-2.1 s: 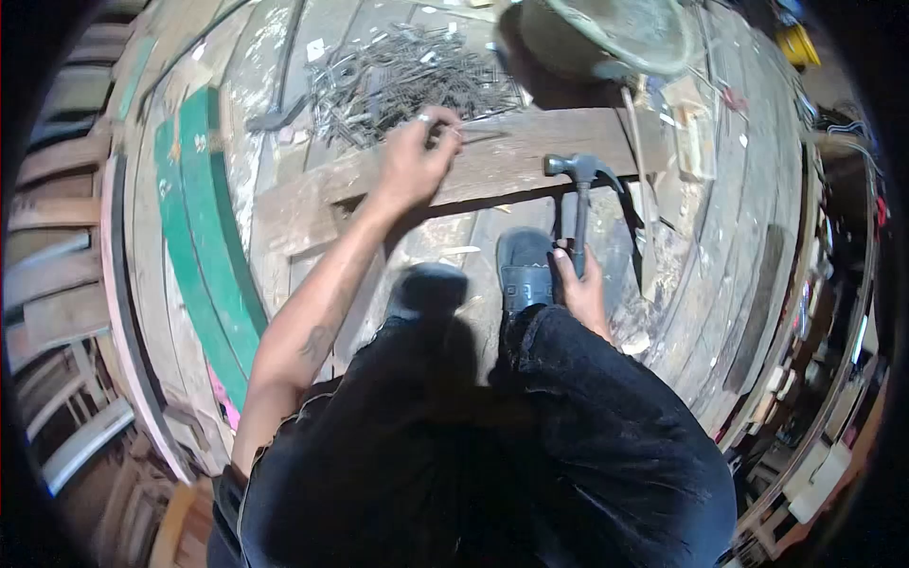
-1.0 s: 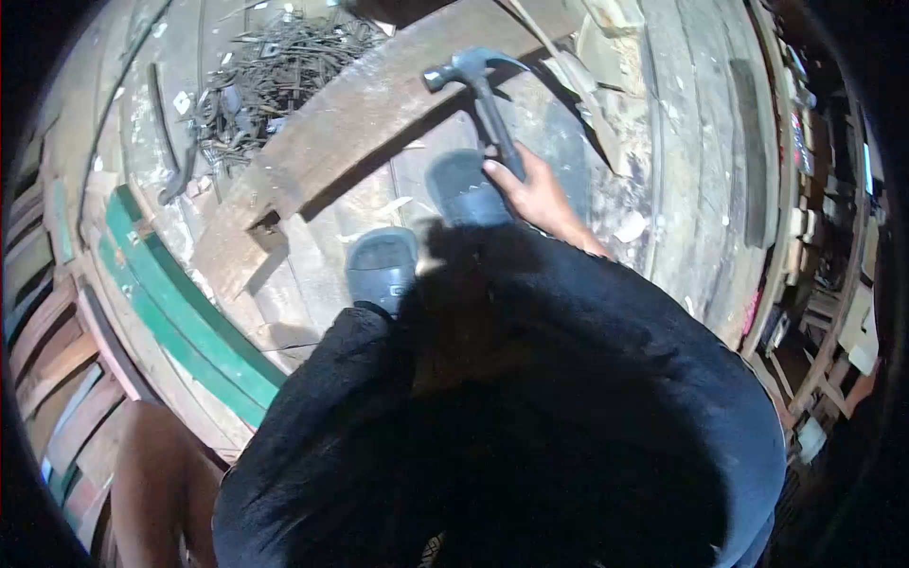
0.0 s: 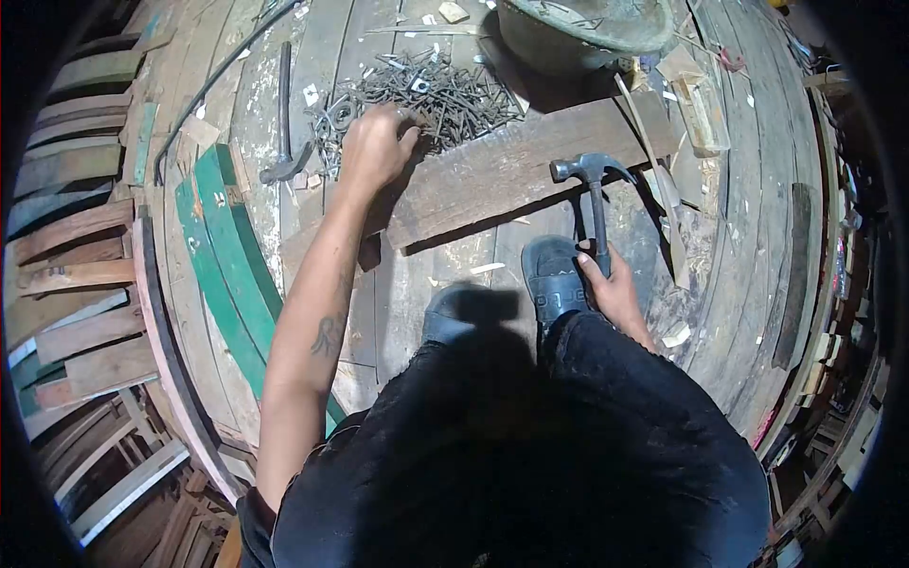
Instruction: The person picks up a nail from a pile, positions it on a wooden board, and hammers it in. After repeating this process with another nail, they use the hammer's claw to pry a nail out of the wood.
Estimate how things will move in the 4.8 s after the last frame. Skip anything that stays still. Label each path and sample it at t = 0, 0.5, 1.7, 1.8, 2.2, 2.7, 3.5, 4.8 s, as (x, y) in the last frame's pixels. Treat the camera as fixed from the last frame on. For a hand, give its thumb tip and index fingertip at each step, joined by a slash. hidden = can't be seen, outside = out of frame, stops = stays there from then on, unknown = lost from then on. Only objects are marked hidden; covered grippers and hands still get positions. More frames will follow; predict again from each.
claw hammer with black handle: (598, 207) (597, 207) (597, 207) (597, 207) (598, 206) (598, 207) (546, 211) (606, 190)
long rusty nail: hidden (407, 103) (489, 184) (490, 185) (490, 187) (491, 188) (480, 180) (486, 169)
left hand: (413, 130)/(412, 118) (385, 109)/(390, 100) (453, 196)/(451, 183) (453, 199)/(451, 186) (453, 203)/(453, 188) (461, 205)/(456, 191) (461, 193)/(453, 181) (452, 185)/(451, 175)
right hand: (582, 256)/(583, 249) (582, 257)/(583, 250) (583, 254)/(584, 250) (581, 256)/(582, 254) (582, 256)/(582, 252) (593, 257)/(593, 256) (565, 270)/(567, 244) (596, 260)/(598, 229)

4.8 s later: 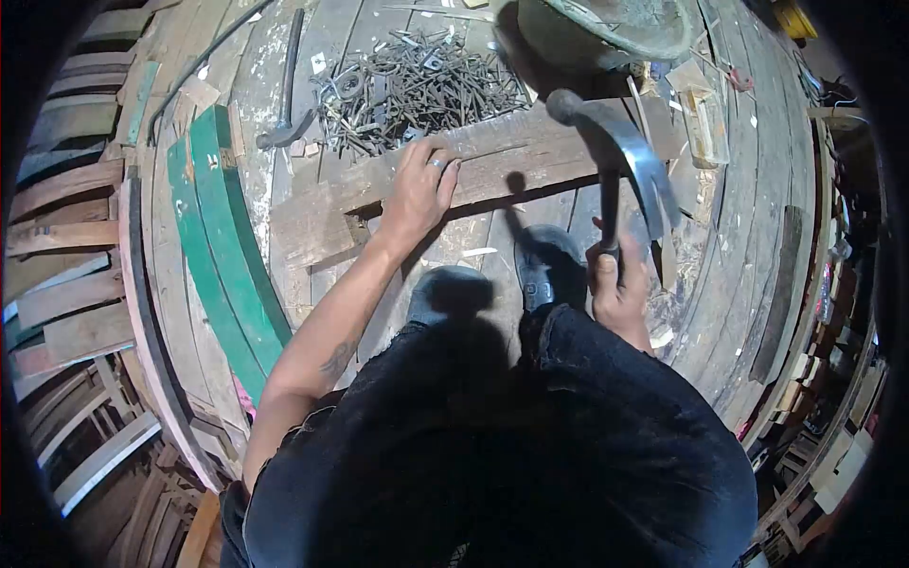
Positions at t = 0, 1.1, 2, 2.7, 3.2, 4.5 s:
claw hammer with black handle: (609, 185) (555, 196) (565, 182) (582, 147) (547, 152) (559, 170)
long rusty nail: (491, 152) (485, 159) (487, 160) (475, 155) (473, 157) hidden
left hand: (456, 164)/(456, 154) (460, 175)/(458, 162) (459, 173)/(457, 161) (459, 165)/(448, 157) (458, 172)/(460, 156) (424, 92)/(414, 57)
right hand: (594, 251)/(598, 222) (571, 253)/(571, 237) (576, 235)/(580, 218) (595, 206)/(602, 204) (564, 204)/(572, 198) (562, 218)/(562, 224)

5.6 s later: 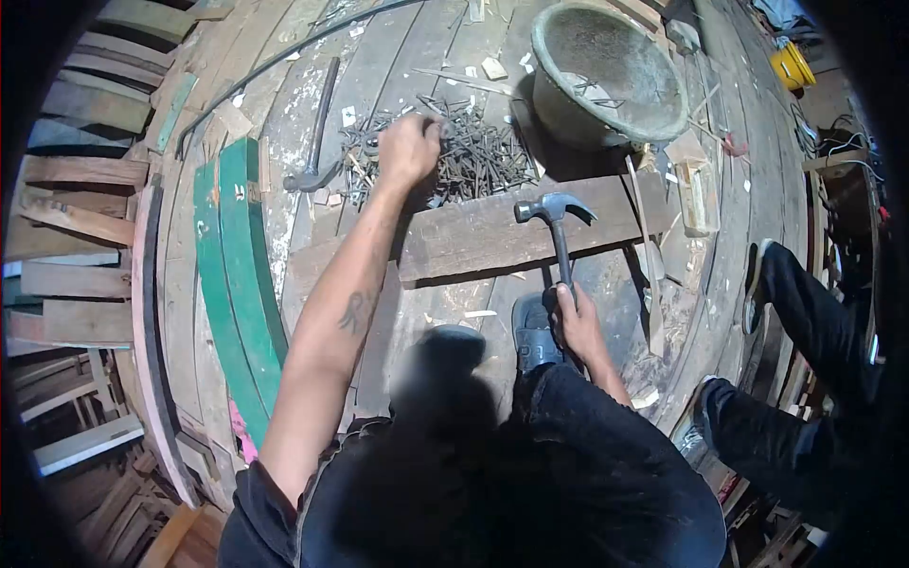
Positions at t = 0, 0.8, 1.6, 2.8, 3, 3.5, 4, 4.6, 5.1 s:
claw hammer with black handle: (560, 241) (560, 240) (561, 243) (560, 243) (560, 243) (560, 241) (561, 241) (573, 249) (540, 254)
bent rusty nail: hidden hidden (390, 180) (479, 202) (478, 203) (494, 225) (493, 222) (495, 224) (483, 222)
left hand: (436, 128)/(437, 122) (373, 160)/(375, 155) (385, 166)/(379, 161) (459, 228)/(471, 201) (464, 227)/(472, 202) (470, 230)/(476, 214) (475, 233)/(475, 215) stops
right hand: (559, 287)/(555, 292) (561, 286)/(555, 293) (561, 285)/(555, 298) (559, 285)/(552, 299) (559, 285)/(552, 298) (559, 284)/(552, 296) (561, 284)/(553, 298) (574, 301)/(578, 295) (554, 299)/(562, 285)

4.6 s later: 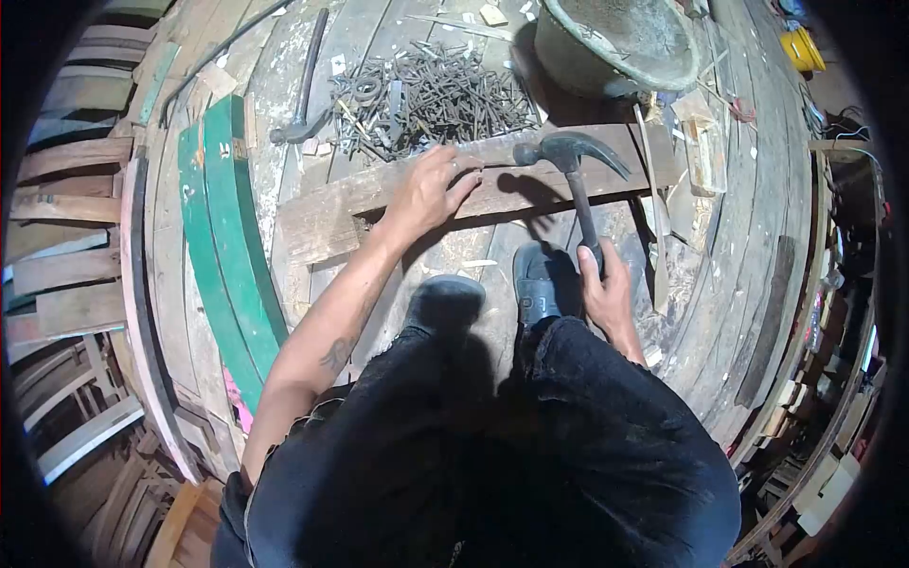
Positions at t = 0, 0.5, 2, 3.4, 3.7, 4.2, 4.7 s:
claw hammer with black handle: (579, 196) (545, 199) (567, 208) (585, 191) (566, 198) (558, 201) (572, 188)
left hand: (479, 179)/(474, 167) (476, 176)/(473, 164) (492, 181)/(486, 164) (497, 178)/(494, 162) stops
right hand: (581, 250)/(585, 244) (559, 247)/(568, 233) (580, 262)/(587, 245) (597, 250)/(605, 231) (583, 249)/(591, 227) (577, 250)/(586, 232) (584, 246)/(591, 223)

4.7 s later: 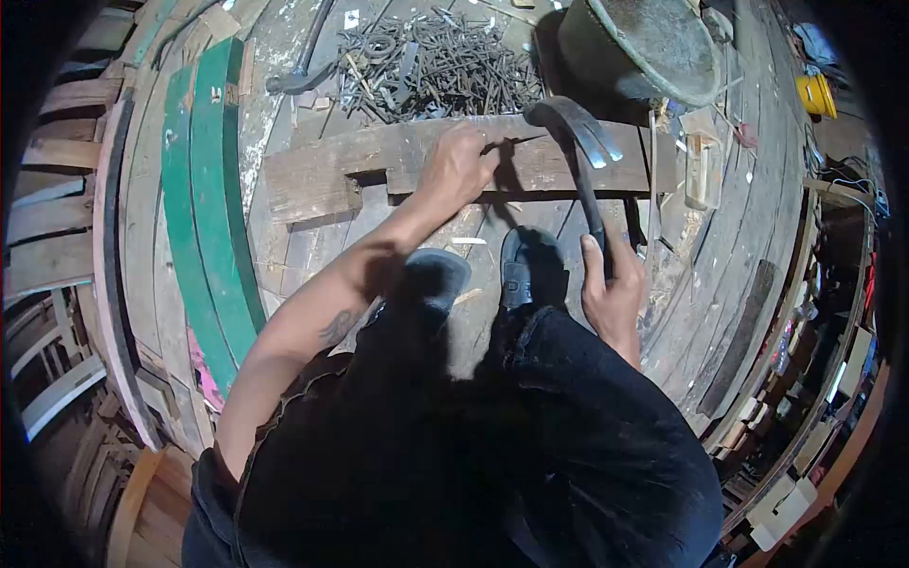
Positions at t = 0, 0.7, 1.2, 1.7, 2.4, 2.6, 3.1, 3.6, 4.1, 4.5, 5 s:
claw hammer with black handle: (584, 179) (591, 170) (595, 173) (616, 168) (611, 195) (611, 197) (612, 196) (611, 193) (607, 182) (574, 188) (569, 205)
bent rusty nail: (514, 141) (518, 147) (520, 141) (525, 137) (537, 110) (540, 103) (519, 153) (519, 140) (519, 149) (512, 147) (508, 146)
left hand: (503, 152)/(496, 139) (505, 151)/(503, 139) (500, 148)/(502, 136) (509, 149)/(507, 136) (541, 132)/(552, 117) (540, 113)/(542, 105) (504, 151)/(505, 139) (504, 149)/(505, 134) (505, 152)/(491, 141) (502, 151)/(498, 140) (504, 150)/(499, 140)
right hand: (589, 238)/(597, 217) (599, 234)/(606, 212) (596, 238)/(604, 215) (617, 229)/(623, 209) (604, 244)/(592, 242) (603, 247)/(589, 244) (604, 244)/(588, 247) (605, 244)/(595, 240) (602, 248)/(606, 234) (584, 244)/(588, 234) (569, 252)/(578, 242)

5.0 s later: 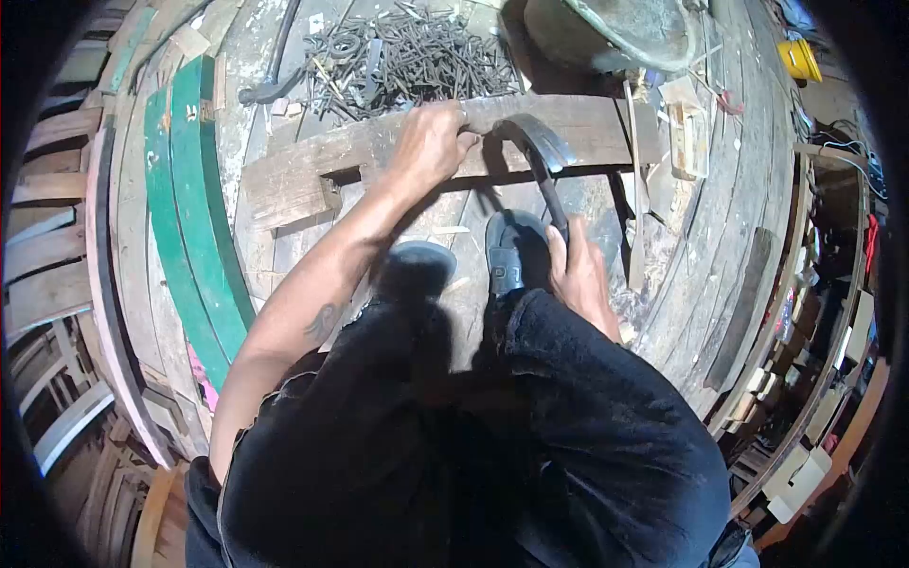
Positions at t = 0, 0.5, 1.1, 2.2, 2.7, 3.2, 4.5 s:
claw hammer with black handle: (547, 185) (545, 174) (538, 176) (645, 145) (580, 159) (573, 166) (570, 149)
bent rusty nail: (479, 131) (481, 132) (482, 127) (490, 136) (492, 138) (496, 126) (496, 121)
right hand: (552, 232)/(561, 221) (553, 230)/(564, 222) (549, 225)/(562, 228) (611, 215)/(608, 207) (581, 216)/(585, 218) (583, 223)/(583, 217) (572, 204)/(573, 201)

